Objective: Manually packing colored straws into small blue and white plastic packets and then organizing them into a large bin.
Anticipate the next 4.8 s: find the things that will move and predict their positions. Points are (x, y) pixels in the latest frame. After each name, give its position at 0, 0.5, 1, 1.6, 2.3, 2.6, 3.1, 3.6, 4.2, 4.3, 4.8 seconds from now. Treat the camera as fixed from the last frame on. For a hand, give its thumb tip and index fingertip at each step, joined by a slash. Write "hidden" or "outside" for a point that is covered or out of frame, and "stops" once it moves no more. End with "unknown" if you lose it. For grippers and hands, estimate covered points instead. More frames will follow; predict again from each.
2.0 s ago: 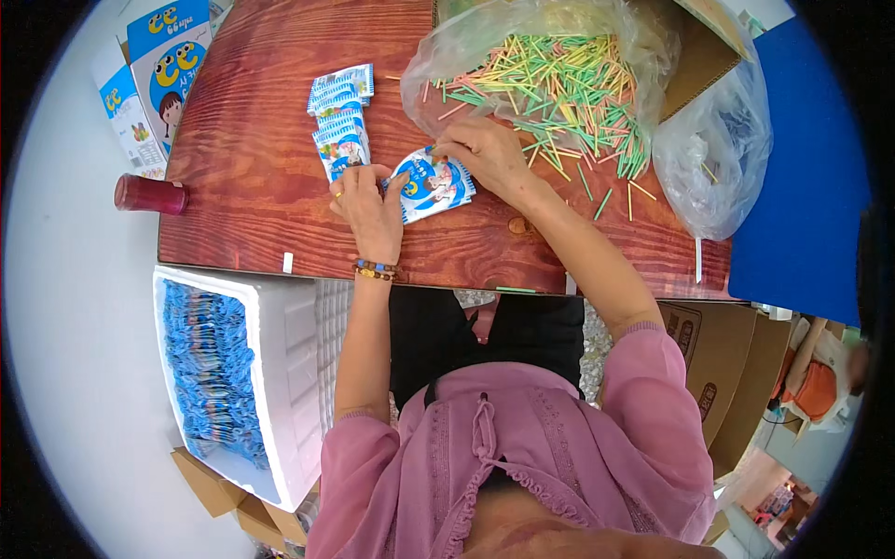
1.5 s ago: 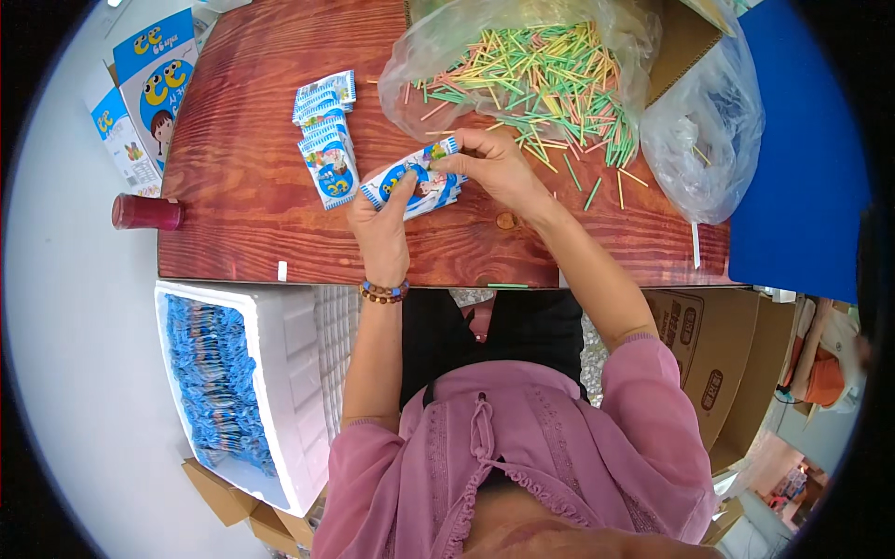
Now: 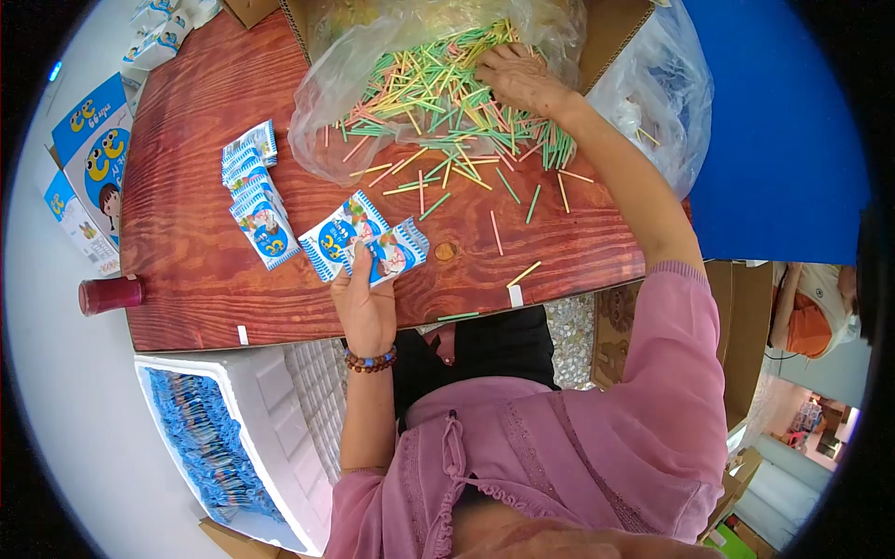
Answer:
blue and white plastic packet: (394, 252) (395, 252) (400, 250) (401, 210) (401, 205) (406, 178) (390, 155) (313, 204) (264, 249) (263, 236) (268, 244)
bunch of colored straws: hidden hidden (459, 108) (488, 106) (457, 165) (451, 146) hidden hidden hidden hidden hidden
left hand: (359, 248)/(363, 235) (361, 249)/(365, 235) (370, 248)/(376, 235) (367, 216)/(374, 209) (370, 206)/(384, 190) (379, 182)/(389, 166) (366, 166)/(384, 140) (295, 214)/(310, 179) (277, 247)/(270, 237) (272, 246)/(253, 241) (335, 236)/(308, 223)
right hand: (501, 86)/(479, 75) (502, 73)/(484, 53) (454, 104)/(454, 93) (492, 92)/(468, 89) (435, 175)/(420, 157) (448, 144)/(411, 121) (442, 117)/(406, 98) (356, 176)/(349, 165) (272, 209)/(282, 202) (272, 201)/(280, 194) (440, 133)/(428, 121)

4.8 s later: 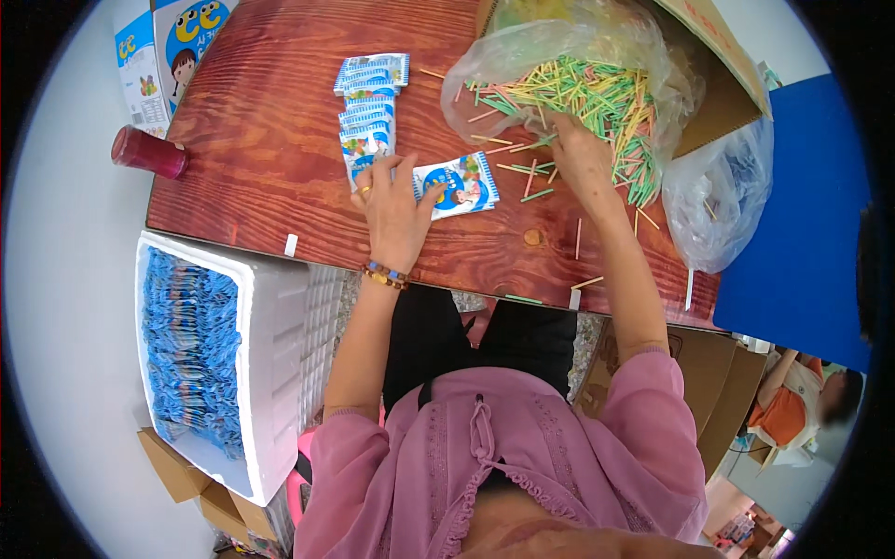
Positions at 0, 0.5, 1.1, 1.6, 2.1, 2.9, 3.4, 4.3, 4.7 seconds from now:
blue and white plastic packet: (454, 186) (458, 191) (479, 176) (501, 202) (496, 206) (501, 209) (498, 209) (507, 187) (507, 183)
bunch of colored straws: hidden hidden hidden hidden hidden hidden (579, 119) (591, 164) (580, 170)
left hand: (433, 186)/(416, 163) (428, 182)/(418, 178) (464, 181)/(465, 172) (465, 189)/(471, 176) (460, 194)/(467, 183) (464, 198)/(468, 186) (464, 200)/(467, 188) (476, 180)/(488, 175) (475, 179)/(487, 170)
right hand: (558, 137)/(550, 123) (480, 158)/(480, 147) (509, 175)/(505, 178) (551, 174)/(537, 187) (637, 137)/(629, 124) (615, 119)/(615, 109) (575, 123)/(578, 112) (600, 163)/(588, 146) (565, 167)/(548, 144)

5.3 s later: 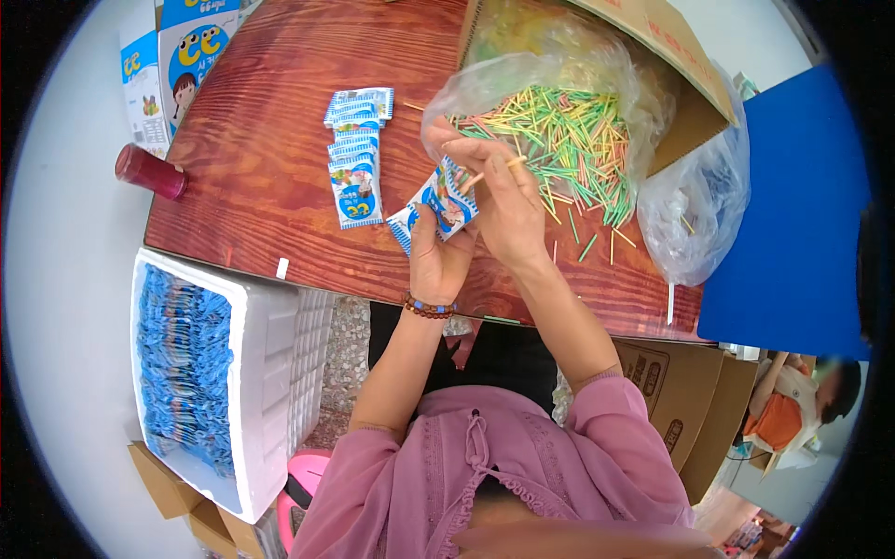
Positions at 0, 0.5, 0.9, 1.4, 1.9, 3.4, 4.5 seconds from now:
blue and white plastic packet: (445, 198) (393, 187) (349, 201) (355, 206) stops
blue and white plastic packet: (407, 225) (407, 225) (407, 225) (407, 225) (407, 225) (477, 224) (475, 243)
left hand: (418, 204)/(441, 181) (368, 205)/(380, 183) (336, 216)/(328, 201) (413, 227)/(397, 208) (415, 209)/(409, 208) (445, 208)/(454, 203) (446, 228)/(456, 220)
right hand: (504, 156)/(458, 148) (441, 153)/(428, 151) (357, 181)/(367, 182) (487, 152)/(491, 152) (573, 154)/(579, 146) (519, 244)/(533, 209) (565, 159)/(585, 153)

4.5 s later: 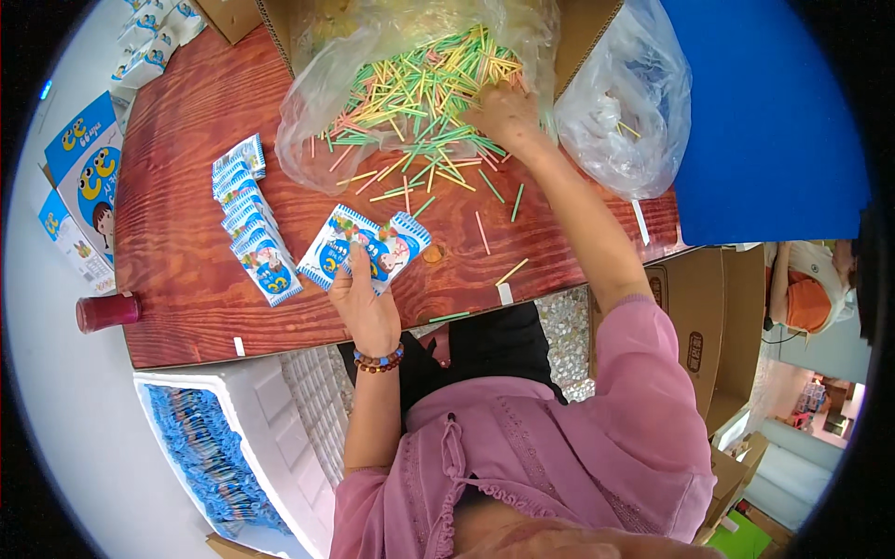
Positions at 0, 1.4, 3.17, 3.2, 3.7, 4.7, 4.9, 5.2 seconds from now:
blue and white plastic packet: (390, 252) (398, 255) (400, 220) (400, 220) (389, 221) (377, 221) (365, 226) (345, 228)
bunch of colored straws: hidden (467, 103) (443, 186) (442, 186) (399, 203) hidden hidden hidden
single pink straw: hidden hidden hidden hidden hidden (386, 198) (360, 208) hidden
left hand: (352, 252)/(359, 239) (361, 253)/(364, 240) (361, 222)/(373, 215) (361, 222)/(374, 215) (358, 223)/(368, 213) (327, 241)/(344, 220) (318, 247)/(334, 223) (302, 254)/(313, 229)
right hand: (463, 114)/(485, 98) (458, 109)/(454, 105) (446, 177)/(434, 173) (447, 179)/(433, 175) (407, 211)/(378, 170) (398, 196)/(391, 182) (363, 212)/(358, 203) (335, 243)/(320, 232)

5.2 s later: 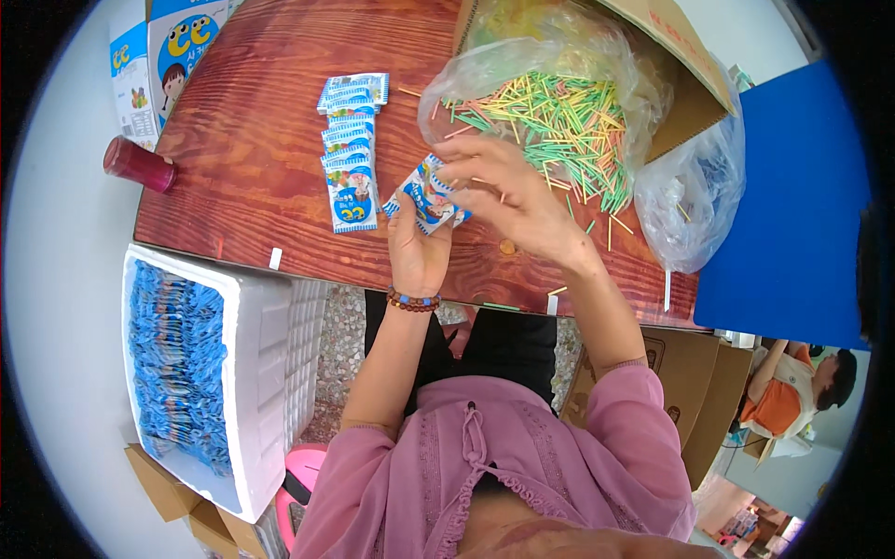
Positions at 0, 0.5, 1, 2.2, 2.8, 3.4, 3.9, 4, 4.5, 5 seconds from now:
blue and white plastic packet: (432, 193) (420, 188) (404, 169) (405, 215) (385, 218) (373, 226) (353, 201) (349, 199) stops
blue and white plastic packet: (396, 205) (396, 205) (396, 205) (396, 205) (396, 205) (396, 205) (396, 205) (396, 205) (423, 191) (417, 188)
single pink straw: hidden hidden hidden (436, 159) (401, 190) hidden hidden hidden hidden hidden
left hand: (402, 193)/(419, 177) (385, 193)/(405, 177) (342, 218)/(339, 194) (383, 218)/(389, 213) (358, 217)/(373, 222) (351, 226)/(369, 228) (364, 219)/(325, 194) (363, 219)/(322, 193) (411, 196)/(390, 164) (419, 184)/(390, 159)
right hand: (465, 192)/(453, 176) (448, 188)/(444, 171) (420, 159)/(415, 152) (452, 150)/(451, 137) (419, 178)/(418, 174) (386, 222)/(384, 210) (417, 175)/(412, 152) (443, 191)/(441, 163) (452, 175)/(446, 163) (462, 170)/(455, 166)

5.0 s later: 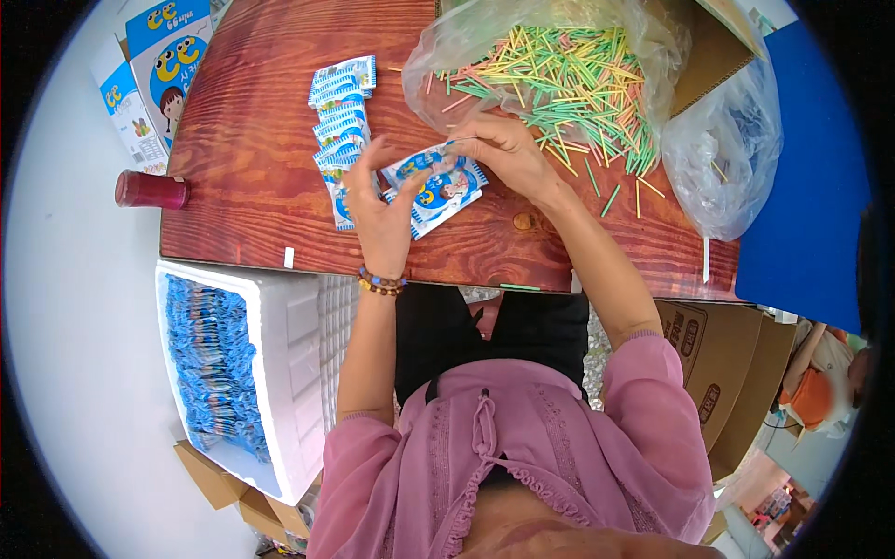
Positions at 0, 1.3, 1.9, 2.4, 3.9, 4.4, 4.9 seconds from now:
blue and white plastic packet: (424, 168) (535, 184) (534, 198) (521, 191) (534, 169) (543, 175) (557, 121)
bunch of colored straws: hidden hidden hidden hidden (600, 135) (580, 156) (573, 113)
left hand: (416, 167)/(380, 147) (439, 177)/(449, 170) (464, 198)/(472, 189) (465, 204)/(472, 197) (465, 175)/(472, 166) (472, 172)/(480, 160) (477, 137)/(491, 124)
right hand: (457, 147)/(451, 143) (516, 209)/(512, 177) (608, 75)/(603, 63) (597, 81)/(588, 70) (608, 132)/(593, 116) (565, 158)/(555, 141) (568, 114)/(527, 79)

